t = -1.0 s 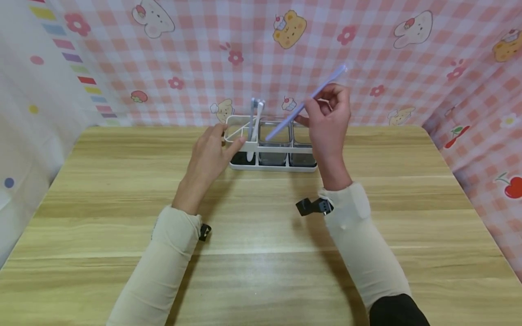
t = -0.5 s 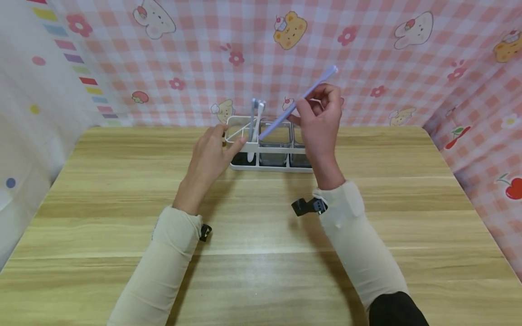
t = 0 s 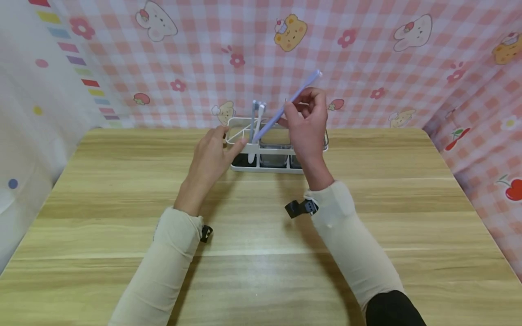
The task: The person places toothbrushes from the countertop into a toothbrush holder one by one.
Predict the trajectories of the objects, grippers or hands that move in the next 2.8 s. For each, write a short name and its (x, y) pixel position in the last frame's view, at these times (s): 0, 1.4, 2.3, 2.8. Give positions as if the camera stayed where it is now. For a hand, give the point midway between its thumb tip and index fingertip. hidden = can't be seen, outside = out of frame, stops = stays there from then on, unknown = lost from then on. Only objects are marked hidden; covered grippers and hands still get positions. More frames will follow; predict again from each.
purple toothbrush: (287, 106) (262, 116) (258, 129) (257, 130)
right hand: (291, 101) (260, 119) (255, 128) (255, 129)

